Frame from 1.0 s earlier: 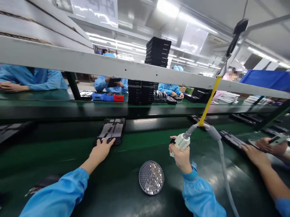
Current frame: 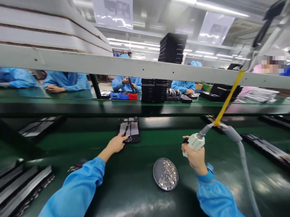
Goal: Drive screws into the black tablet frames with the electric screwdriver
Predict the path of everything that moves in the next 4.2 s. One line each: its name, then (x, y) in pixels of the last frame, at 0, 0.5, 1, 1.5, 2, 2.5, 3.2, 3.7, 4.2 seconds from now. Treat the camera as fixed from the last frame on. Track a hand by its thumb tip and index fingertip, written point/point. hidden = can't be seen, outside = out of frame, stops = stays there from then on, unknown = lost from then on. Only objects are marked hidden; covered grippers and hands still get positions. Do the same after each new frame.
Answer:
white electric screwdriver: (194, 143) (194, 142) (194, 144) (181, 152) (181, 152) (190, 153) (195, 144) (186, 143) (185, 145)
black tablet frame: (129, 130) (126, 130) (97, 123) stops
left hand: (123, 144)/(127, 137) (128, 145)/(129, 137) (145, 174)/(146, 162) (146, 174)/(147, 162) (146, 174)/(147, 162) (149, 179)/(150, 171) (154, 173)/(154, 172) (148, 183)/(155, 174) (148, 186)/(155, 173)
right hand: (182, 144)/(184, 138) (183, 143)/(186, 133) (179, 147)/(181, 140) (168, 157)/(170, 152) (168, 157)/(170, 153) (175, 155)/(175, 147) (183, 143)/(184, 140) (176, 144)/(178, 140) (175, 145)/(177, 140)

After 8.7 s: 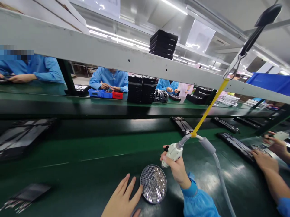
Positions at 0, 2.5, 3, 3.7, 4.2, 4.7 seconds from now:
white electric screwdriver: (173, 153) (191, 142) (193, 143) (197, 146) (195, 147) (191, 147)
black tablet frame: (183, 125) hidden outside stops
small black wired component: hidden hidden hidden (87, 182) (116, 183) hidden
right hand: (163, 156)/(164, 148) (187, 148)/(186, 147) unknown

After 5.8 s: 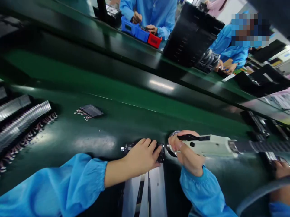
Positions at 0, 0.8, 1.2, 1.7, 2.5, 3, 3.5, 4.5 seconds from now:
white electric screwdriver: (206, 146) (203, 146) (202, 146) (221, 144) (214, 143) (212, 144) (211, 165) (198, 165)
left hand: (159, 166)/(159, 147) (161, 166)/(160, 147) (161, 166)/(159, 147) (158, 163)/(160, 148) (157, 163)/(159, 147) (159, 163)/(159, 146) (159, 163)/(158, 141) (162, 164)/(158, 141)
right hand: (177, 142)/(181, 137) (174, 141)/(176, 135) (173, 141)/(176, 140) (196, 140)/(200, 134) (190, 139)/(194, 134) (189, 140)/(193, 134) (177, 155)/(180, 146) (168, 155)/(169, 153)

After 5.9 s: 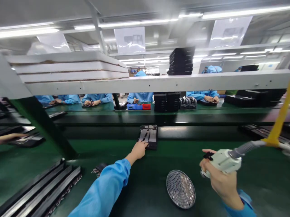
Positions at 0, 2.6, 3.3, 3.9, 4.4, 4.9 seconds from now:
white electric screwdriver: (222, 162) (215, 161) (216, 162) (216, 163) (216, 161) (215, 158)
black tablet frame: (148, 136) (128, 133) stops
small black wired component: hidden hidden hidden (105, 168) (144, 162) (145, 164)
right hand: (203, 158)/(206, 151) (198, 163)/(202, 156) (198, 162)/(202, 156) (197, 161)/(201, 154) (199, 160)/(201, 153) (201, 158)/(201, 151)

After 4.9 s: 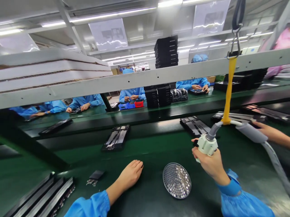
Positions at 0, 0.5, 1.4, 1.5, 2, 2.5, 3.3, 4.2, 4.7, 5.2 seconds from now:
white electric screwdriver: (206, 146) (207, 146) (225, 138) (227, 137) (232, 137) (227, 134) (223, 136) (212, 139) (211, 138) (210, 138)
black tablet frame: (196, 127) (196, 127) (196, 127) (196, 127) (193, 126) (187, 123) outside (135, 207) stops
small black wired component: (141, 163) (143, 164) (148, 148) hidden hidden hidden hidden hidden hidden hidden
left hand: (139, 168)/(144, 166) (139, 170)/(145, 166) (144, 155)/(150, 153) (158, 148)/(162, 145) (190, 141)/(188, 136) (181, 136)/(179, 131) outside (160, 175)/(162, 177) (159, 193)/(161, 181) (157, 200)/(158, 179)
right hand: (192, 149)/(192, 142) (193, 149)/(193, 143) (210, 141)/(211, 137) (214, 140)/(215, 138) (219, 137)/(219, 137) (215, 135)/(215, 136) (210, 141)/(211, 137) (198, 144)/(200, 141) unknown

